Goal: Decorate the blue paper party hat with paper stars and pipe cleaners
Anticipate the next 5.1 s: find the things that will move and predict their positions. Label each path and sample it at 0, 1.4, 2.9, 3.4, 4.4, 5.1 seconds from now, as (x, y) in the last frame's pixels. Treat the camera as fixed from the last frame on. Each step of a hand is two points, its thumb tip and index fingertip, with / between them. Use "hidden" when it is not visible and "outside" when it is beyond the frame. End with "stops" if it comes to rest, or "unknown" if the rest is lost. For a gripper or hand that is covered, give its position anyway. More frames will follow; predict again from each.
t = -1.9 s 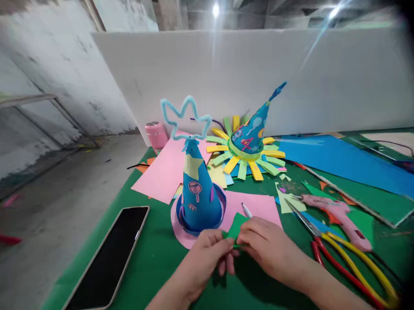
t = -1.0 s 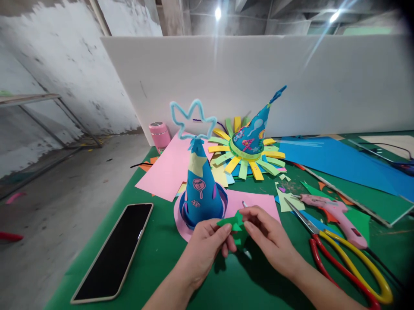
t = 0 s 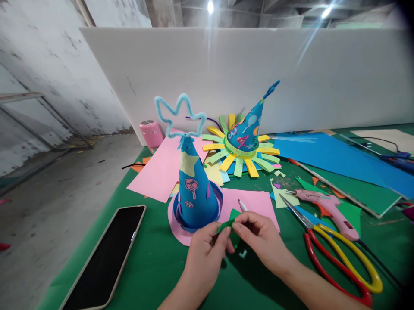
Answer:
left hand: (231, 229)/(233, 250) (233, 229)/(236, 241) (237, 234)/(239, 249) (237, 238)/(240, 251) (236, 230)/(235, 241) (232, 229)/(229, 240)
right hand: (235, 223)/(235, 231) (238, 216)/(239, 235) (234, 228)/(241, 239) (239, 228)/(241, 242) (236, 222)/(243, 238) (236, 226)/(239, 240)

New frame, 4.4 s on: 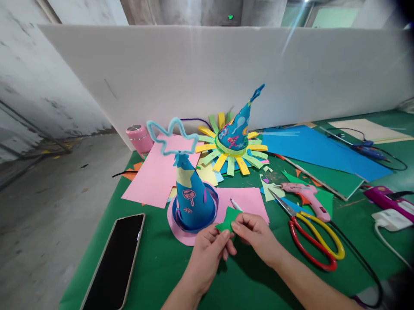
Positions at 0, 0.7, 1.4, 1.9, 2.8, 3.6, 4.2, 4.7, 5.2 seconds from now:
small folded green paper piece: (226, 226) (224, 226) (229, 225) (228, 233) (229, 239) (229, 238) (229, 237) (229, 237) (229, 233)
left hand: (232, 229)/(233, 238) (229, 229)/(227, 238) (225, 227)/(231, 235) (226, 226)/(224, 240) stops
right hand: (232, 223)/(239, 235) (233, 225)/(235, 236) (235, 225)/(232, 225) (237, 235)/(228, 221) (234, 246)/(230, 241) (235, 245)/(229, 238) (236, 246)/(230, 239) (235, 245)/(230, 241) (237, 242)/(232, 238)

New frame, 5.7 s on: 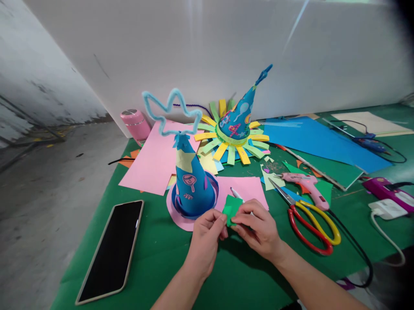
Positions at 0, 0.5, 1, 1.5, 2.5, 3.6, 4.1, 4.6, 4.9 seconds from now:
small folded green paper piece: (229, 219) (231, 222) (228, 217) (228, 216) (230, 213) (229, 212) stops
right hand: (236, 227)/(231, 222) (237, 226)/(231, 224) (232, 221)/(232, 221) (233, 222)/(232, 221) (232, 211)/(237, 217) (230, 211)/(238, 214) (229, 215)/(235, 220) (232, 214)/(239, 223) (233, 209)/(235, 224)

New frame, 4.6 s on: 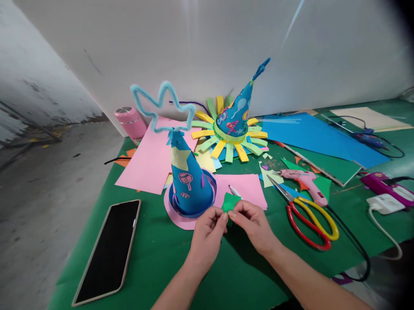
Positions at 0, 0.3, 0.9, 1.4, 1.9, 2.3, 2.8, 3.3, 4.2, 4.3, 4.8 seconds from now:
small folded green paper piece: (228, 208) (227, 208) (228, 209) (227, 214) (229, 224) (231, 224) (233, 227) (233, 223) (234, 219) (234, 219) (229, 218)
left hand: (228, 213)/(226, 224) (225, 212)/(223, 222) (228, 213)/(225, 225) (224, 212)/(218, 225) (231, 222)/(226, 231) (231, 218)/(228, 230) (233, 226)/(228, 239) (231, 221)/(230, 237) (234, 225)/(234, 223) (233, 223)/(233, 223) (228, 216)/(226, 222)
right hand: (229, 213)/(237, 221) (231, 207)/(233, 222) (230, 210)/(240, 223) (237, 213)/(234, 214) (236, 231)/(230, 227) (238, 234)/(232, 230) (238, 238)/(234, 232) (237, 229)/(237, 228) (237, 226)/(236, 226) (236, 224)/(237, 225) (232, 214)/(237, 206)

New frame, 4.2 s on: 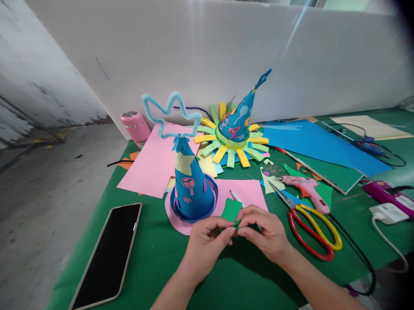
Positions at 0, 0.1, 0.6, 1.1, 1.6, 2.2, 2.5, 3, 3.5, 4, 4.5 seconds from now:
small folded green paper piece: (236, 225) (236, 225) (231, 224) (230, 222) (235, 222) (231, 221) (231, 221) (230, 219) (231, 219) (230, 219) (231, 225)
left hand: (236, 231)/(236, 229) (235, 229)/(234, 229) (230, 221)/(228, 228) (230, 221)/(227, 225) (231, 225)/(235, 226) (231, 225)/(234, 230) (230, 224)/(233, 231) (229, 221)/(226, 229) (229, 221)/(225, 229) (227, 220)/(222, 231) (233, 227)/(227, 239)
right hand: (239, 232)/(238, 232) (238, 230)/(239, 231) (233, 220)/(239, 212) (231, 221)/(233, 228) (237, 225)/(235, 228) (233, 222)/(229, 224) (234, 221)/(229, 221) (233, 219)/(229, 221) (233, 222)/(239, 229) (241, 212)/(235, 226) (234, 224)/(241, 232)

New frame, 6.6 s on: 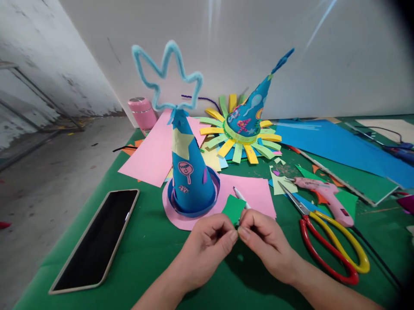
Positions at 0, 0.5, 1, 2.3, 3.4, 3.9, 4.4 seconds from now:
small folded green paper piece: (237, 227) (236, 225) (231, 224) (237, 226) (233, 218) stops
left hand: (237, 231)/(230, 247) (234, 226)/(234, 242) (228, 215)/(230, 236) (238, 231)/(231, 245) (231, 217)/(226, 231) (235, 219)/(231, 230) (232, 220)/(227, 233)
right hand: (240, 228)/(248, 241) (241, 224)/(243, 233) (240, 230)/(232, 226) (240, 227)/(249, 241) (255, 197)/(243, 207) (235, 219)/(247, 229) (237, 216)/(240, 233)

